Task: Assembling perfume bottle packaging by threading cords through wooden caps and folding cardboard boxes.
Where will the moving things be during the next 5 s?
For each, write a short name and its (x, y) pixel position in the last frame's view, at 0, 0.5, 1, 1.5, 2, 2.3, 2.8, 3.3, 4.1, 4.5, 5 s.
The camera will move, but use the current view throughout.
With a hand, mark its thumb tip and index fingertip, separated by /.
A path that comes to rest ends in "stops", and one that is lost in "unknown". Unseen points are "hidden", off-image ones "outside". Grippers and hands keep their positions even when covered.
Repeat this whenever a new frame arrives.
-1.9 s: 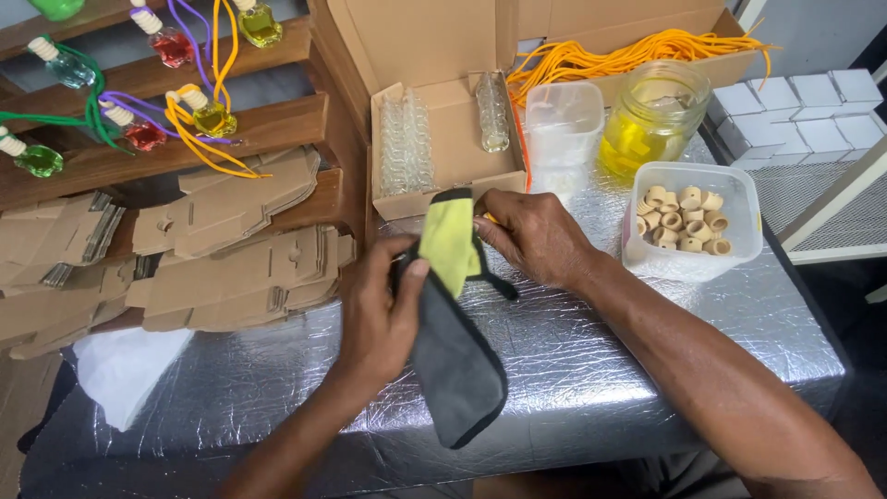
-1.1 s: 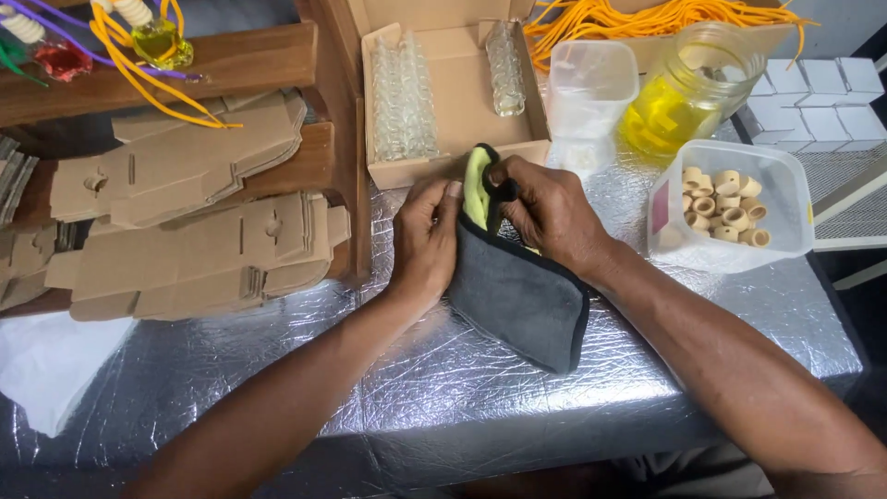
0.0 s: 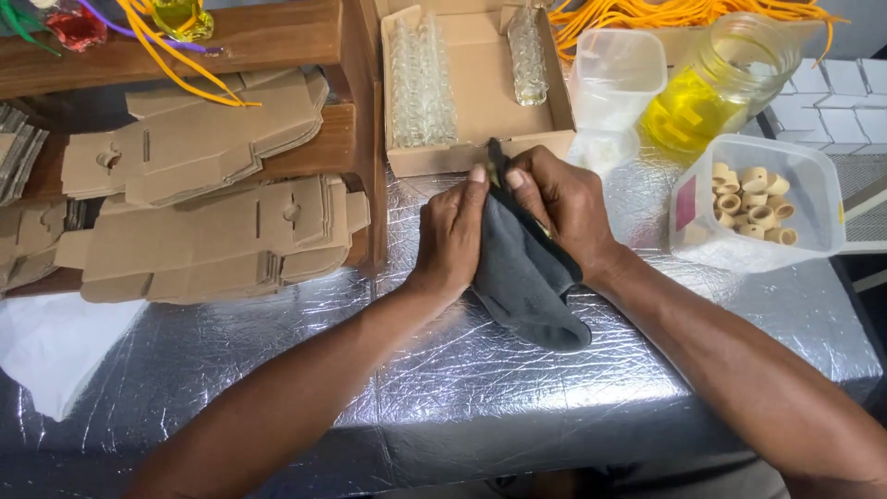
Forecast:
gray and lime cleaning cloth: (524, 266) (522, 266) (516, 262) (505, 234) (526, 268) (525, 239) (549, 281) (493, 368) (365, 359) stops
yellow perfume bottle with orange cord: hidden hidden hidden (523, 185) (517, 220) (525, 195) (550, 168) (513, 203) stops
small folding cardboard box: (208, 237) (208, 237) (208, 237) (208, 237) (208, 237) (208, 237) (208, 237) (208, 237) (208, 237) (208, 237) (166, 238)
left hand: (488, 175)/(504, 220) (483, 188)/(495, 228) (477, 183)/(497, 222) (454, 149)/(475, 193) (502, 197)/(504, 235) (473, 173)/(504, 177) (530, 222)/(490, 263) (503, 371)/(426, 355) (191, 261)/(196, 221) (212, 280)/(215, 240) (181, 264)/(171, 261)
right hand: (516, 163)/(509, 184) (520, 167)/(509, 184) (519, 171)/(507, 188) (545, 149)/(526, 168) (519, 176)/(516, 175) (538, 160)/(538, 159) (576, 124)/(559, 133) (522, 190)/(513, 176) (467, 201)/(458, 175) (305, 231)/(292, 225) (280, 239)/(259, 217)

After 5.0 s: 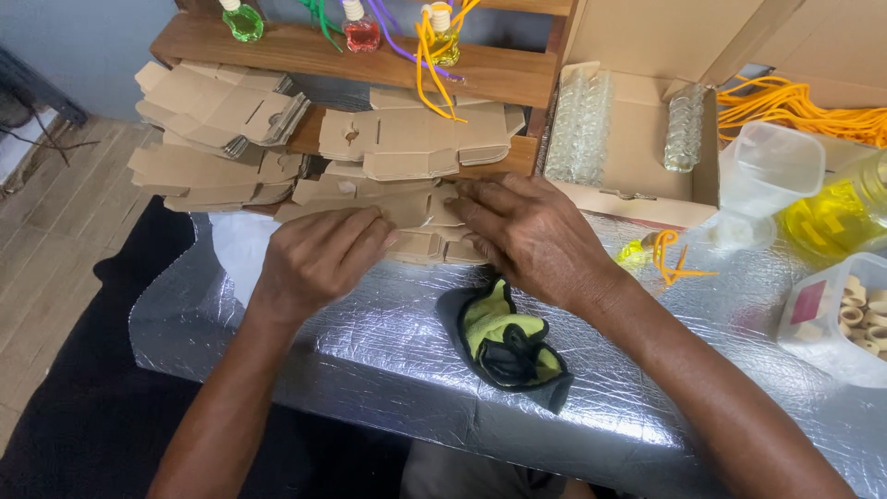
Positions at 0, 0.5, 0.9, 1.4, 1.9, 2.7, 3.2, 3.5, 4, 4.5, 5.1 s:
gray and lime cleaning cloth: (506, 347) (506, 347) (506, 347) (533, 349) (687, 366) (453, 325) stops
small folding cardboard box: (388, 211) (519, 381) (695, 449) (682, 387) (694, 412) (669, 382) (660, 361) (650, 362) (646, 377) (643, 393) (644, 407)
left hand: (395, 233)/(390, 229) (406, 257)/(433, 258) (647, 365)/(637, 357) (582, 393)/(562, 334) (649, 370)/(683, 351) (543, 366)/(559, 310) (606, 325)/(614, 289) (610, 329)/(619, 289) (619, 338)/(605, 317) (621, 335)/(619, 328) (616, 332)/(624, 313)
right hand: (466, 235)/(455, 215) (613, 278)/(593, 273) (815, 365)/(764, 297) (710, 372)/(700, 363) (686, 373)/(683, 329) (708, 373)/(695, 330) (696, 381)/(704, 350) (677, 401)/(702, 332) (679, 383)/(675, 324) (687, 356)/(678, 342) (701, 360)/(685, 340)

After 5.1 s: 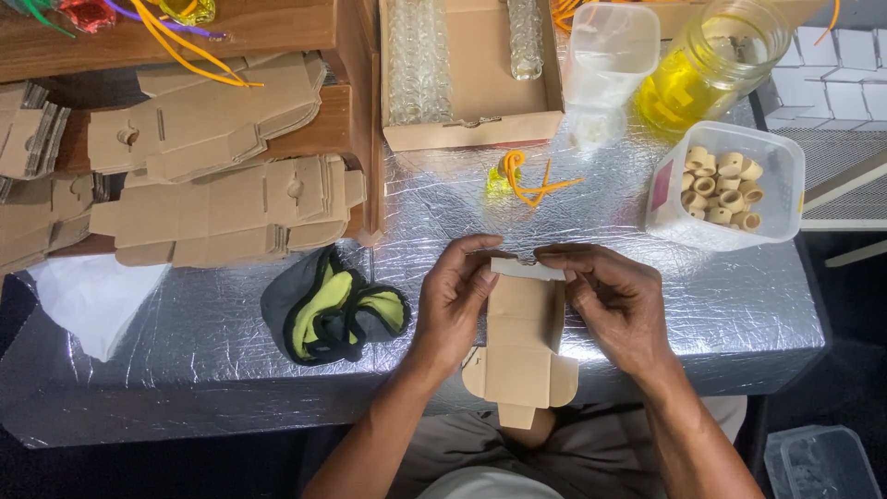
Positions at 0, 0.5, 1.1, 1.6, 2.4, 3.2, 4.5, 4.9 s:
yellow perfume bottle with orange cord: (500, 180) (500, 180) (500, 180) (500, 180) (500, 183) (476, 285) stops
small folding cardboard box: (523, 333) (524, 336) (533, 328) (519, 318) (519, 288) (499, 284) (532, 266) (504, 272)
left hand: (489, 265)/(494, 244) (495, 270)/(514, 247) (505, 275)/(506, 254) (503, 282)/(493, 258) (459, 261)/(475, 254) (455, 257)/(467, 250) stops
right hand: (562, 273)/(545, 257) (557, 278)/(544, 260) (566, 276)/(573, 221) (491, 352)/(542, 227) (508, 183)/(499, 140) (492, 275)/(472, 247) (477, 277)/(461, 265) (497, 278)/(479, 266)

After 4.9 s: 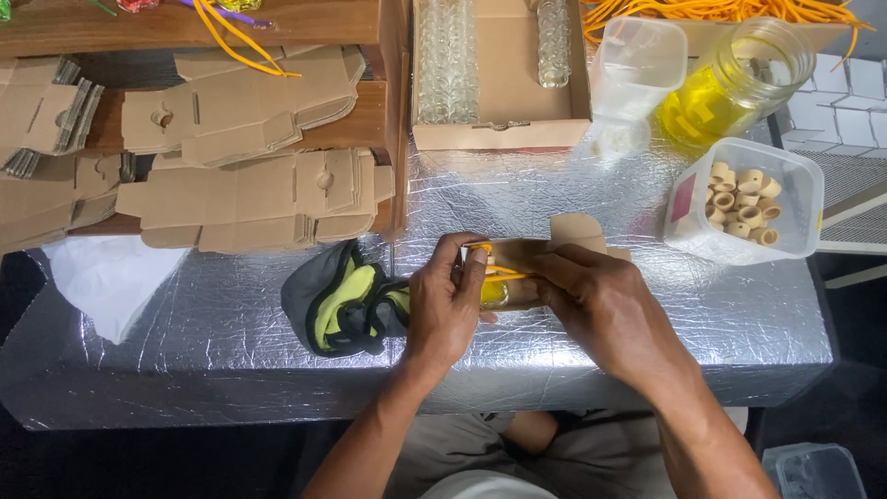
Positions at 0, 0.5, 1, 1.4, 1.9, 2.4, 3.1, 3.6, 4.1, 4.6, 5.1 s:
small folding cardboard box: (529, 274) (524, 280) (568, 250) (560, 253) (536, 271) (535, 259) (531, 269) (529, 271) (528, 271) (542, 268) (506, 282)
right hand: (525, 279)/(508, 266) (521, 271)/(498, 259) (505, 273)/(484, 263) (507, 278)/(489, 266) (518, 298)/(516, 294) (504, 298)/(486, 308) (546, 293)/(556, 265) (522, 279)/(540, 226) (542, 273)/(547, 260) (582, 286)/(608, 212) (503, 352)/(513, 237)

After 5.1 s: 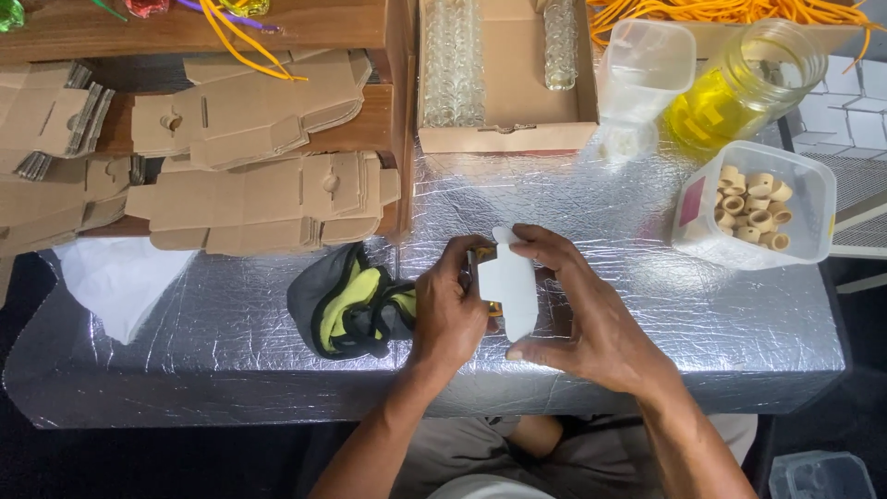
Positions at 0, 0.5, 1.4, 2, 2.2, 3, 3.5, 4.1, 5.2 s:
yellow perfume bottle with orange cord: (489, 302) (506, 293) stops
left hand: (488, 258)/(490, 244) (499, 261)/(496, 246) (501, 263)/(502, 247) stops
right hand: (506, 357)/(516, 241) (513, 334)/(525, 239) (502, 353)/(504, 242) (516, 352)/(511, 238) (511, 345)/(517, 239) (529, 328)/(509, 306) (533, 325)/(513, 309) (540, 326)/(526, 317) (521, 334)/(541, 229)

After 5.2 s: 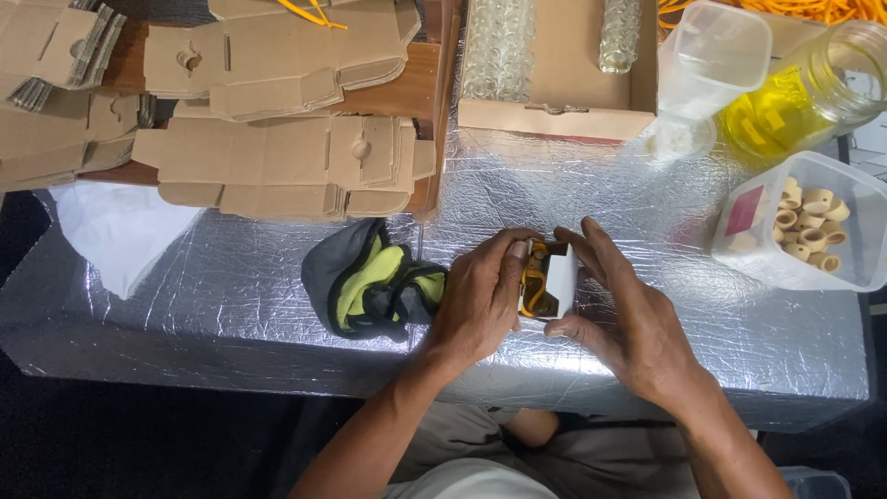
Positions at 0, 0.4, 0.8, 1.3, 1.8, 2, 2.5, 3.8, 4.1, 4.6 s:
small folding cardboard box: (547, 283) (548, 287) (553, 280) (515, 270) (524, 270) (521, 267) (524, 280) (535, 288) stops
left hand: (518, 242)/(540, 243) (526, 256)/(546, 229) (530, 266)/(551, 230) (486, 245)/(530, 228) (494, 265)/(531, 231) (526, 297)/(534, 233) (562, 303)/(548, 247) (559, 369)/(556, 258) stops
right hand: (551, 334)/(589, 225) (554, 336)/(563, 242) (562, 334)/(588, 238) (517, 328)/(554, 234) (517, 320)/(545, 235) (522, 317)/(545, 245) (563, 332)/(570, 252) (582, 295)/(575, 288) (578, 286)/(572, 280) (565, 304)/(554, 283)

